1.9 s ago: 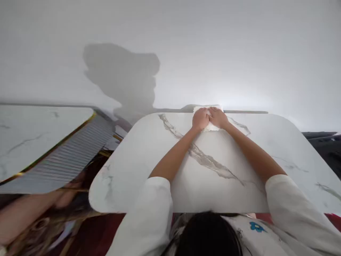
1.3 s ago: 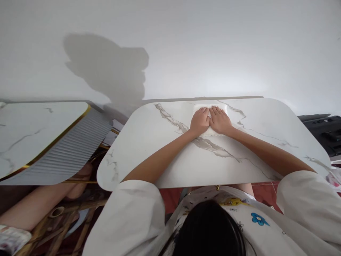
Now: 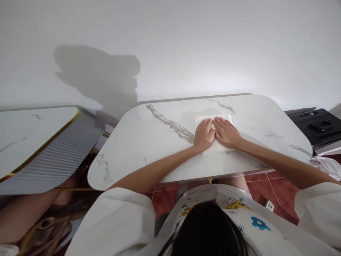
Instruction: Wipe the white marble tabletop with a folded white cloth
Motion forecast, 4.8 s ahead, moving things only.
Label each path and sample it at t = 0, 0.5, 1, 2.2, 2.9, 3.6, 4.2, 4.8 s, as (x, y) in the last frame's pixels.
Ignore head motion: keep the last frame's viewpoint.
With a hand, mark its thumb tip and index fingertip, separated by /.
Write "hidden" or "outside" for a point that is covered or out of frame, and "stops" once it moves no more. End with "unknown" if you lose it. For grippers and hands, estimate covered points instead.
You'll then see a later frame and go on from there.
folded white cloth: (214, 134) (202, 110) (213, 103) (237, 156) (239, 117) (238, 102) (250, 118) (269, 146)
left hand: (212, 128)/(215, 120) (198, 106)/(202, 100) (210, 99)/(214, 96) (237, 155)/(234, 137) (240, 112)/(241, 106) (238, 97)/(239, 96) (254, 114)/(255, 107) (275, 142)/(274, 129)
right hand: (215, 131)/(213, 121) (202, 107)/(201, 100) (214, 100)/(212, 95) (240, 154)/(234, 138) (242, 113)/(238, 106) (239, 98)/(237, 94) (255, 115)/(252, 107) (276, 143)/(270, 128)

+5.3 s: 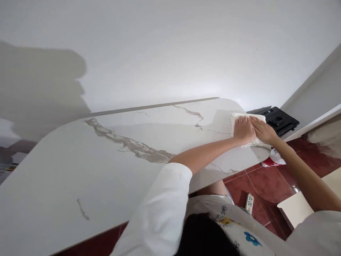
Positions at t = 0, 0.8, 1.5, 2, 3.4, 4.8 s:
folded white cloth: (249, 129) (221, 107) (169, 112) (125, 117) (73, 188) (120, 124)
left hand: (251, 126)/(249, 118) (221, 104)/(221, 99) (167, 108)/(170, 104) (119, 115)/(124, 108) (61, 182)/(74, 164) (113, 117)/(120, 111)
right hand: (252, 127)/(247, 116) (222, 104)/(219, 99) (171, 108)/(167, 102) (122, 114)/(122, 109) (66, 191)/(68, 168) (117, 122)/(119, 111)

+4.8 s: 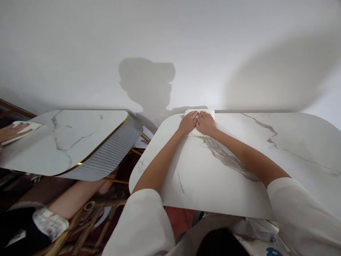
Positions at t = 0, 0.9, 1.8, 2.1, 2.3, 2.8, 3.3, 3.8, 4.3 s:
folded white cloth: (198, 122) (175, 173) (203, 137) (199, 124) (204, 117) (218, 123) (209, 152) (223, 185) (230, 144)
left hand: (196, 117)/(200, 113) (171, 169)/(177, 155) (200, 133)/(203, 125) (197, 119)/(200, 114) (203, 114)/(206, 110) (217, 119)/(219, 114) (207, 148)/(210, 137) (222, 181)/(223, 162) (230, 140)/(230, 131)
right hand: (198, 121)/(199, 113) (170, 176)/(175, 157) (202, 136)/(202, 125) (199, 121)/(198, 114) (205, 115)/(204, 110) (217, 122)/(217, 113) (208, 153)/(209, 138) (225, 188)/(220, 166) (232, 143)/(228, 132)

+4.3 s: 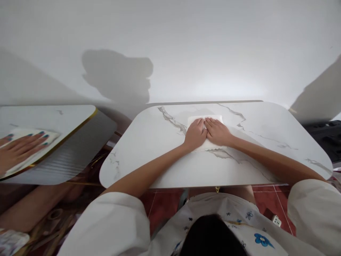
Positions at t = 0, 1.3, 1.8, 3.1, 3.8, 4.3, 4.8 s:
folded white cloth: (206, 132) (213, 113) (203, 133) (218, 116) (234, 113) (233, 140) (252, 165)
left hand: (205, 128)/(206, 120) (211, 109)/(213, 105) (201, 130)/(204, 122) (214, 111)/(219, 107) (233, 108)/(235, 105) (232, 135)/(234, 126) (250, 160)/(250, 145)
right hand: (207, 130)/(204, 121) (213, 111)/(212, 105) (204, 133)/(203, 122) (219, 112)/(216, 106) (236, 109)/(233, 103) (236, 137)/(232, 126) (254, 164)/(248, 147)

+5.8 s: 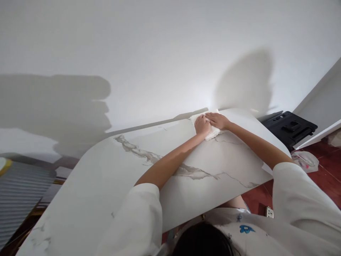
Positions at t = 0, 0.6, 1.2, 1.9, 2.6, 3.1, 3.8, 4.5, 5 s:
folded white cloth: (207, 124) (221, 118) (236, 150) (248, 142) (227, 116) (243, 118) (272, 150) (179, 191) (66, 215)
left hand: (206, 121)/(208, 116) (220, 115)/(221, 110) (237, 147)/(235, 136) (251, 138)/(245, 129) (229, 112)/(227, 107) (244, 114)/(242, 109) (276, 148)/(270, 135) (173, 189)/(177, 168) (50, 215)/(73, 188)
right hand: (208, 121)/(204, 116) (222, 115)/(218, 110) (239, 147)/(231, 136) (251, 139)/(243, 130) (229, 113)/(223, 108) (244, 115)/(239, 110) (277, 147)/(266, 137) (179, 190)/(164, 173) (56, 218)/(55, 197)

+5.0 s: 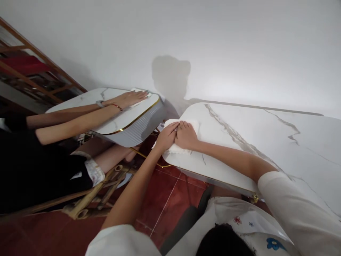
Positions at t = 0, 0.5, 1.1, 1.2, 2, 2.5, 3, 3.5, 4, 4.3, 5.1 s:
folded white cloth: (177, 136) (192, 112) (213, 111) (211, 115) (184, 149) (212, 133) (214, 113) (228, 113) (215, 133) (206, 149) (233, 129)
left hand: (175, 131)/(183, 124) (190, 106)/(193, 103) (210, 106)/(214, 103) (208, 109)/(212, 105) (182, 143)/(186, 134) (209, 128)/(211, 121) (213, 106)/(215, 104) (226, 108)/(229, 105) (214, 127)/(219, 121) (204, 144)/(209, 134) (232, 122)/(234, 118)
right hand: (175, 135)/(176, 123) (190, 110)/(192, 104) (211, 109)/(214, 102) (209, 112)/(212, 105) (183, 148)/(185, 135) (211, 132)/(209, 122) (213, 110)/(212, 104) (227, 111)/(227, 104) (214, 132)/(216, 122) (204, 151)/(206, 136) (235, 125)/(233, 116)

